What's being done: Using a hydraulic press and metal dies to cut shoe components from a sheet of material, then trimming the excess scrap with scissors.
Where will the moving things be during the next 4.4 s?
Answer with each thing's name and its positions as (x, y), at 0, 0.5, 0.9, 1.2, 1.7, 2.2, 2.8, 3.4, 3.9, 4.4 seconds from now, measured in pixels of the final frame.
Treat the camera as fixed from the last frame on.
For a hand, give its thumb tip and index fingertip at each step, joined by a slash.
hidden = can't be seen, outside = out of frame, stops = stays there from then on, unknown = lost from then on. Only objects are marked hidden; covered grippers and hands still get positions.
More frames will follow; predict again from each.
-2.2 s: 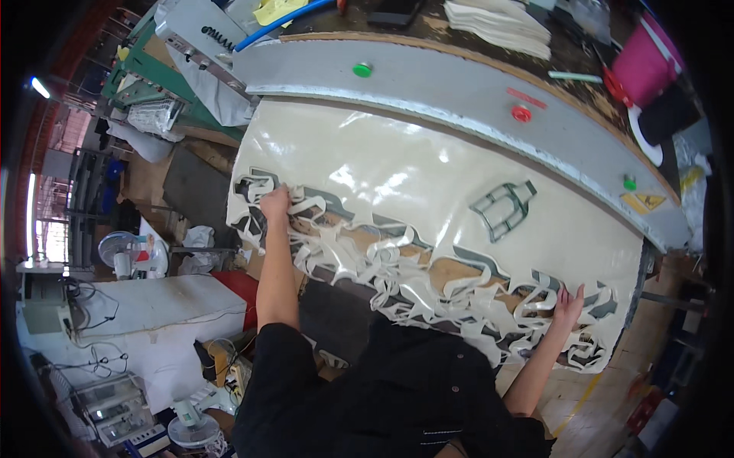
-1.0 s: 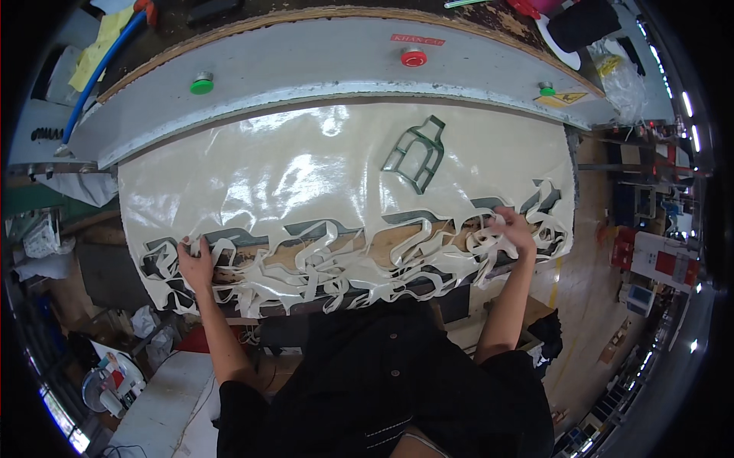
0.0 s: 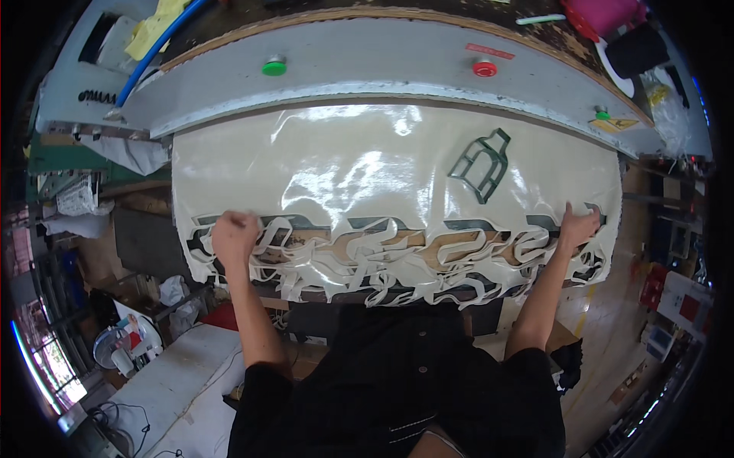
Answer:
glossy cream material sheet: (396, 183) (371, 180) (363, 171) (359, 178) (399, 183) (420, 189) (469, 207) (433, 225) (399, 193) (433, 158)
left hand: (248, 209)/(238, 220) (329, 177)/(308, 143) (273, 195)/(262, 175) (198, 203)/(179, 212) (194, 183)/(181, 191) (172, 178)/(165, 189) (145, 186)/(140, 192) (153, 176)/(139, 167) (295, 164)/(274, 131) unknown
right hand: (566, 200)/(587, 205) (375, 195)/(381, 154) (383, 204)/(391, 161) (368, 232)/(364, 188) (360, 216)/(357, 177) (603, 184)/(608, 183) (617, 184)/(623, 196) (602, 164)/(616, 164) (533, 184)/(559, 161) (509, 192)/(538, 173)

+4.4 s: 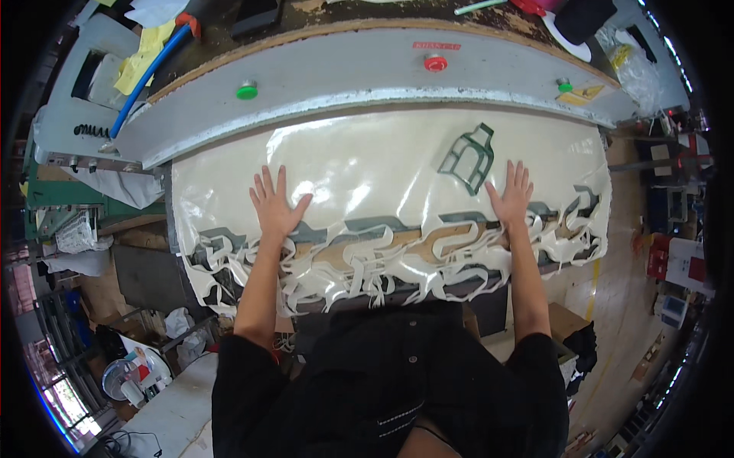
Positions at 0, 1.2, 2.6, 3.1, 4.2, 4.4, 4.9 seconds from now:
red-handled scissors: (530, 6) (480, 12) (232, 337) (194, 292) (199, 287) (194, 290) (205, 296)
tangled cream scrap strips: (396, 263) (396, 263) (396, 263) (353, 282) (328, 289) (323, 290) (352, 292)
right hand: (488, 185)/(513, 161) (455, 275)/(457, 264) (242, 343)/(235, 318) (223, 295)/(231, 280) (215, 313)/(218, 311) (226, 337)/(224, 333) (279, 355)/(295, 363)

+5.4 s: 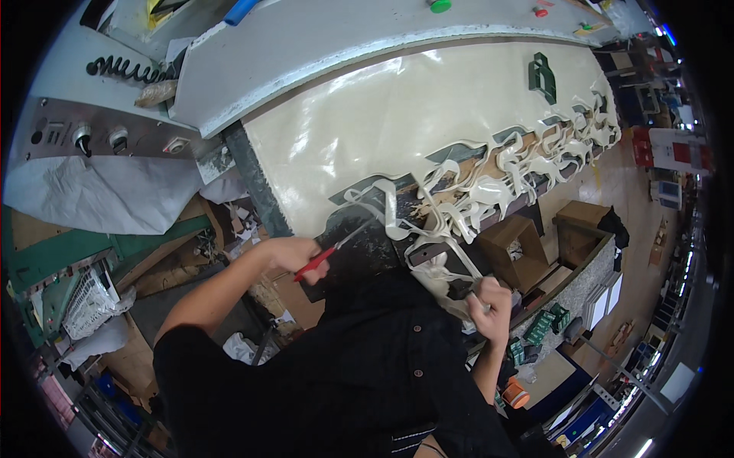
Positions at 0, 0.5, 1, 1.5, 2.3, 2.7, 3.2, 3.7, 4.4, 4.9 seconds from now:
red-handled scissors: (333, 251) (325, 232) (338, 234) (323, 267) (322, 225) (330, 230) (361, 200) (356, 194) (293, 233) (311, 276)
tangled cream scrap strips: (482, 195) (492, 182) (491, 180) (489, 185) (510, 175) (504, 167) (509, 168) (508, 166) (509, 173) (500, 181)
left hand: (307, 286)/(320, 274) (316, 264)/(327, 259) (338, 267)/(345, 252) (315, 301)/(331, 286) (324, 262)/(326, 243) (325, 262)/(327, 249) (351, 228)/(351, 225) (345, 224)/(348, 221) (300, 269)/(302, 243) (316, 306)/(320, 291)
right hand: (468, 297)/(479, 300) (371, 200)/(379, 185) (376, 223)/(379, 223) (373, 225)/(377, 228) (406, 204)/(426, 168) (400, 206)/(408, 194) (394, 212)/(399, 207) (393, 205)/(398, 212) (452, 248)/(470, 227) (382, 259)/(386, 251)

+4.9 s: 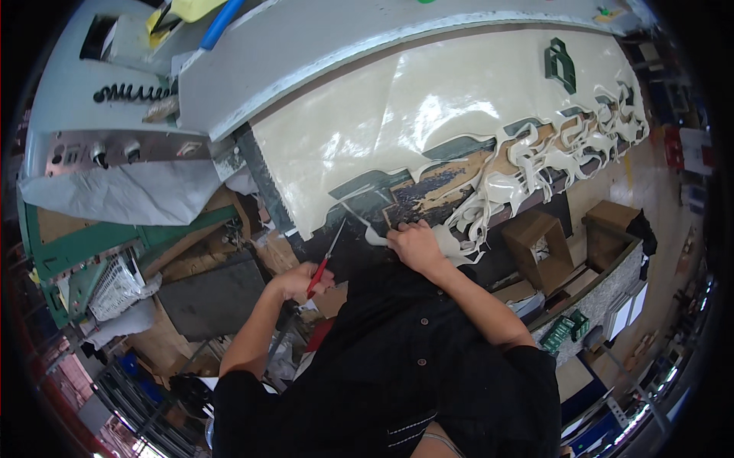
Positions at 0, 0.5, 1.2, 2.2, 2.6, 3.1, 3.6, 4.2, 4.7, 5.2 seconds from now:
red-handled scissors: (323, 263) (322, 269) (316, 255) (409, 160) (371, 189) (405, 203) (466, 186) (435, 154) (426, 179) (463, 185)
tangled cream scrap strips: (516, 177) (520, 188) (526, 173) (571, 165) (563, 166) (563, 157) (580, 155) (564, 134) (546, 145) (576, 150)
left hand: (325, 292)/(332, 278) (315, 299)/(323, 291) (329, 285)/(333, 266) (401, 196)/(398, 192) (374, 227)/(373, 212) (406, 234)/(404, 217) (464, 212)/(463, 212) (441, 174)/(440, 168) (433, 205)/(429, 198) (452, 205)/(448, 196)
right hand: (393, 250)/(397, 243) (467, 290)/(474, 286) (407, 250)/(416, 234) (510, 220)/(518, 215) (590, 171)/(595, 170) (483, 167)/(503, 140) (516, 178)/(518, 182) (460, 140)/(463, 148) (452, 169)/(449, 171) (536, 160)/(541, 161)

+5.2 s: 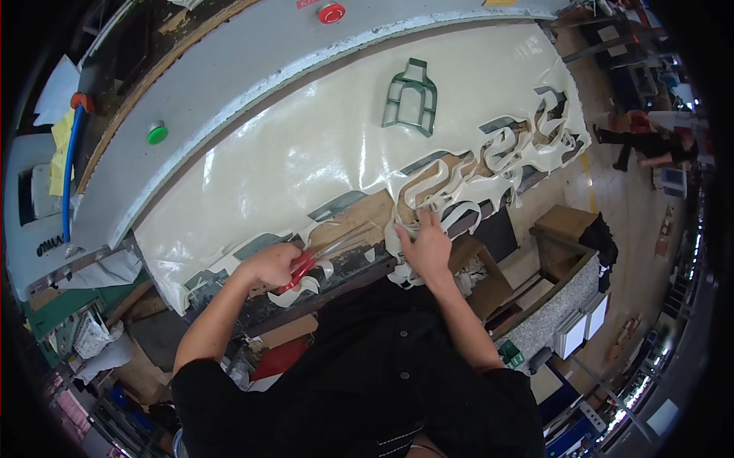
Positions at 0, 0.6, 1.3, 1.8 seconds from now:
red-handled scissors: (312, 260) (369, 223) (398, 204) (394, 206)
tangled cream scrap strips: (464, 195) (482, 190) (504, 210) (533, 195)
left hand: (298, 283)/(296, 272) (346, 250)/(349, 246) (391, 235)/(389, 235) (399, 238)/(398, 239)
right hand: (397, 222)/(410, 219) (417, 227)/(421, 233) (552, 245)/(541, 251) (571, 226)/(552, 237)

